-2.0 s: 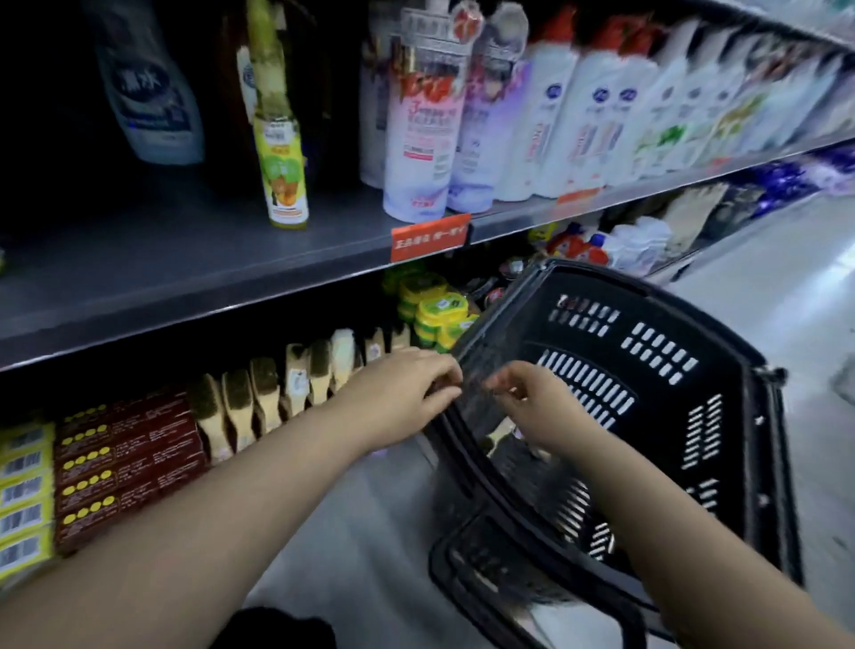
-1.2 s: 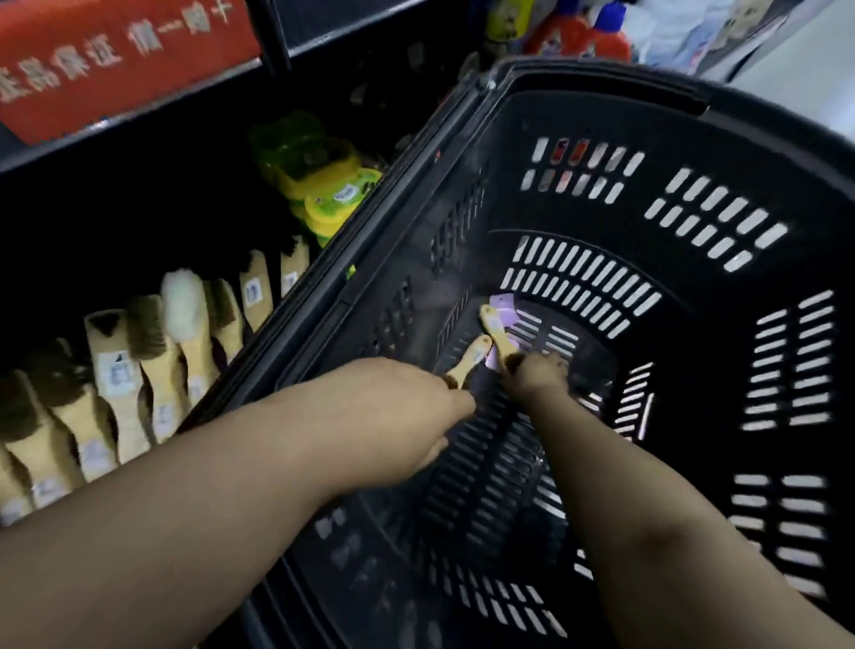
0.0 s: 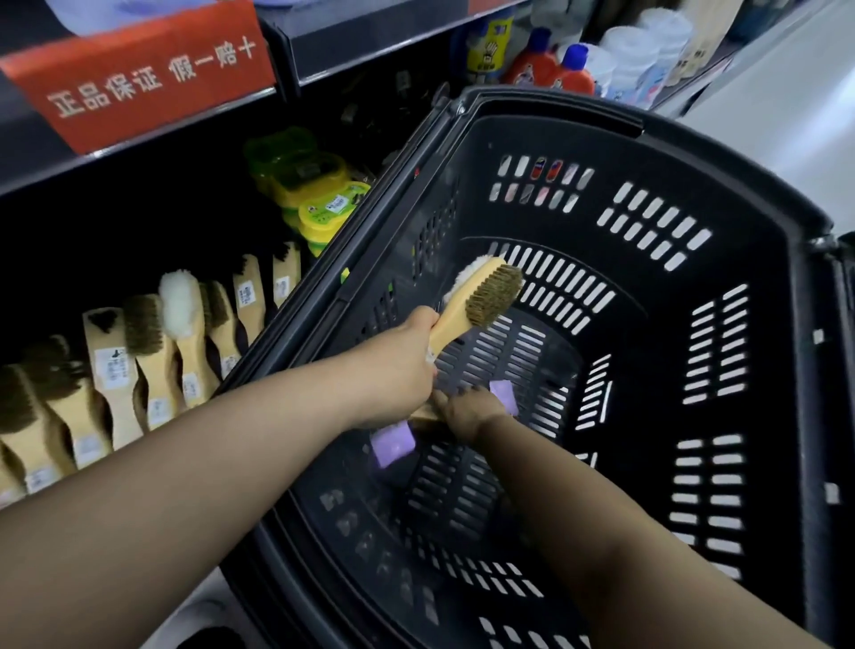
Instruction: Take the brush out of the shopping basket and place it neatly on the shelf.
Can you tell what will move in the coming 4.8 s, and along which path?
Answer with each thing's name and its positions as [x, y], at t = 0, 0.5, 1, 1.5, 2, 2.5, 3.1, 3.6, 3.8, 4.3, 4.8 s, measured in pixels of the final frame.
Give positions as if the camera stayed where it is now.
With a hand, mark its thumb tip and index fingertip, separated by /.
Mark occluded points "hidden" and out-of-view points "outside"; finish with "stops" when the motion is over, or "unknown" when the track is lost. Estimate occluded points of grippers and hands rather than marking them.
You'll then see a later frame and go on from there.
wooden shoe brush with dark and white bristles: [468, 308] [448, 318] hidden outside outside [88, 375] [225, 319] [225, 306] [230, 305] [239, 310] [243, 319]
wooden shoe brush with dark bristles: [427, 418] [508, 338] [173, 368] [167, 408] [235, 300] [241, 315] [232, 324] [222, 325] stops
left hand: [433, 360]/[444, 315] [431, 357]/[446, 342] [89, 536]/[120, 463] outside [131, 414]/[127, 387] [181, 410]/[162, 370] [232, 367]/[252, 331] [231, 384]/[217, 326] [230, 385]/[218, 328] [216, 386]/[201, 329] outside
right hand: [445, 410]/[439, 383] [494, 343]/[486, 343] [87, 422]/[53, 422] [141, 465]/[113, 470] [238, 335]/[238, 313] [237, 343]/[243, 326] [273, 342]/[242, 333] [257, 332]/[264, 304] [259, 333]/[265, 302] [252, 342]/[262, 319] [39, 481]/[33, 456]

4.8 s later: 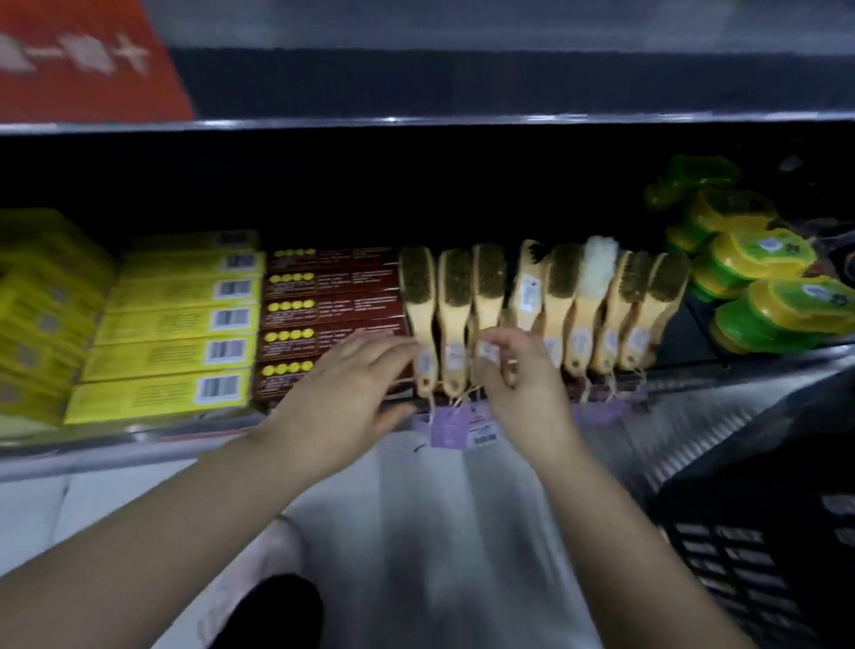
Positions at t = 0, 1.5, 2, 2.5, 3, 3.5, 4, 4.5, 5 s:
left hand: [425, 399]/[428, 326] [234, 422]/[228, 330] [145, 453]/[151, 391] [210, 399]/[156, 297] [199, 370]/[150, 301] [108, 389]/[107, 318] outside outside outside
right hand: [479, 357]/[477, 334] [302, 363]/[338, 305] [216, 407]/[227, 354] [174, 261]/[178, 228] [195, 270]/[190, 238] [151, 278]/[154, 243] outside outside outside

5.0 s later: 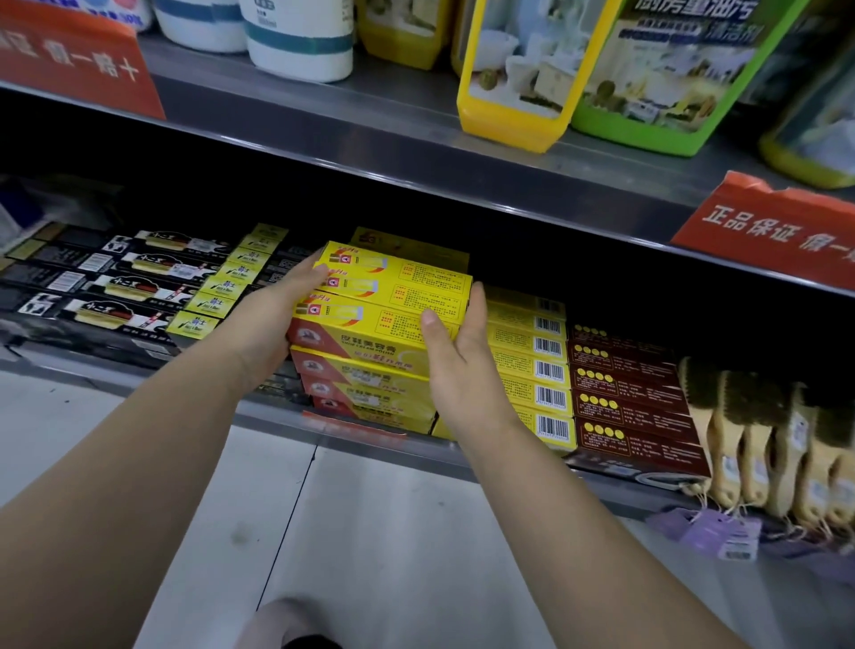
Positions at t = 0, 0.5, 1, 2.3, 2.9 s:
left hand: [327, 263]/[334, 250] [300, 225]/[342, 251] [286, 234]/[333, 246] [195, 316]/[176, 273] [215, 304]/[199, 270]
right hand: [425, 307]/[477, 275] [486, 281]/[462, 299] [495, 287]/[475, 305] [233, 317]/[225, 260] [205, 333]/[241, 301]

